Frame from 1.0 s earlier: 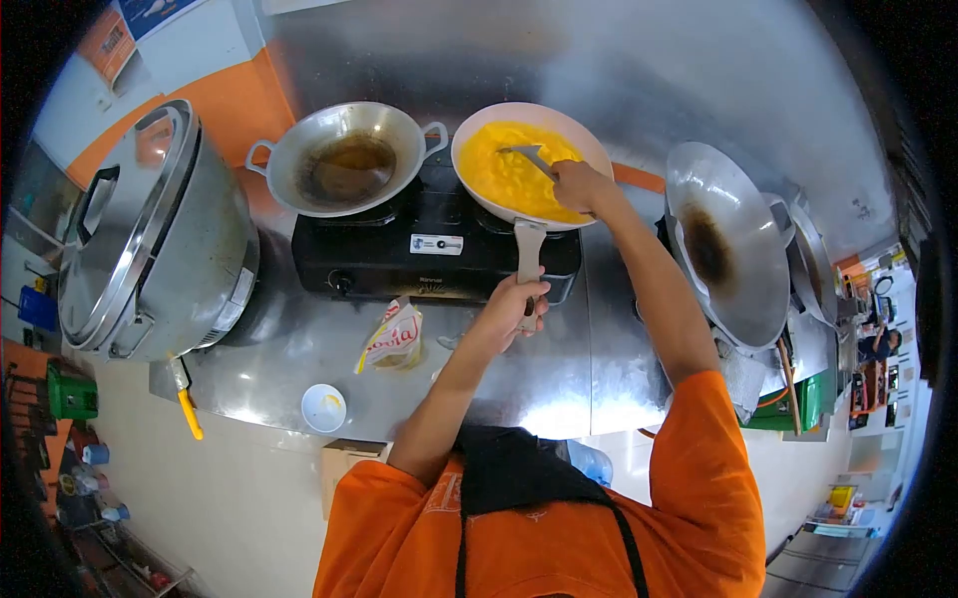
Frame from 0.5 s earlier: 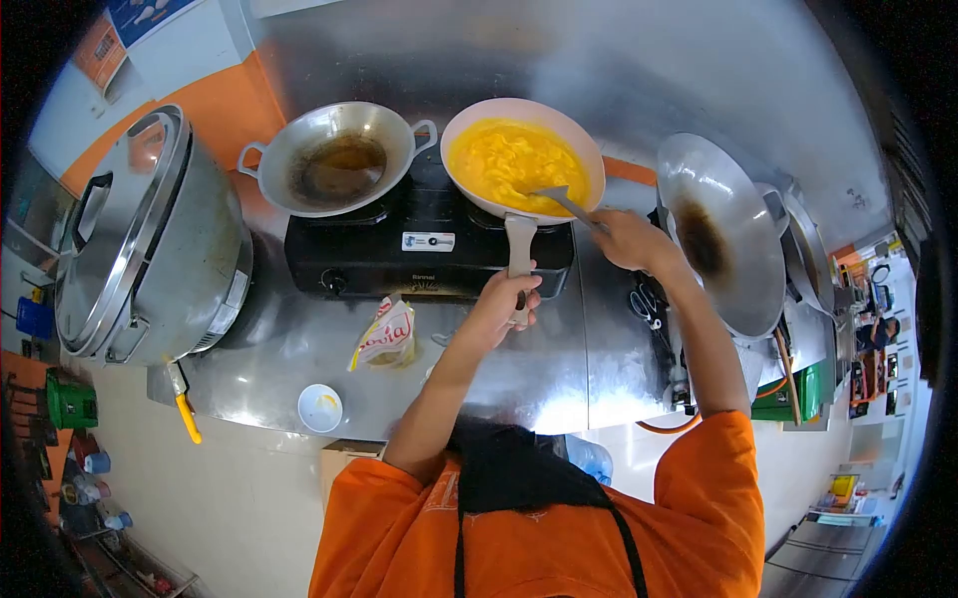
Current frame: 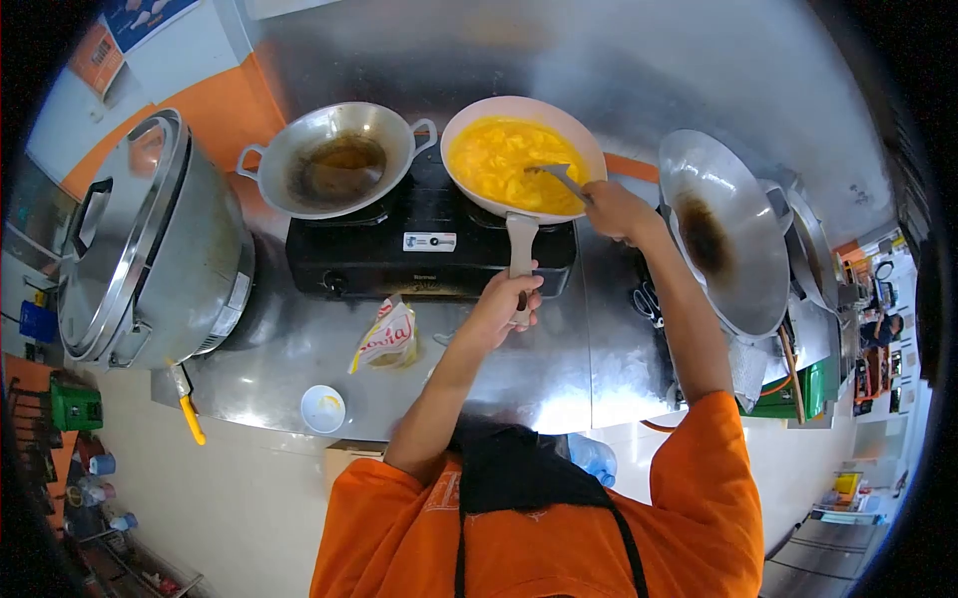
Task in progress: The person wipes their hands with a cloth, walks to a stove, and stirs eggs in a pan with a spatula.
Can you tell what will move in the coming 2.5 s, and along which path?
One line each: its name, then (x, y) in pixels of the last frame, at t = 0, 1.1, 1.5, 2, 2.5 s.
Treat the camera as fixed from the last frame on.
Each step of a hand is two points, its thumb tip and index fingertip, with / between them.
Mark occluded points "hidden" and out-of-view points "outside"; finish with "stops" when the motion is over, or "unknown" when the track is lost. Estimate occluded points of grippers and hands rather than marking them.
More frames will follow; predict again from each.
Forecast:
gray spatula: (567, 179) (596, 215) (583, 172) (572, 159) (599, 209)
right hand: (596, 206)/(588, 198) (626, 240)/(617, 229) (607, 199)/(601, 186) (596, 181)/(585, 172) (634, 232)/(622, 214)

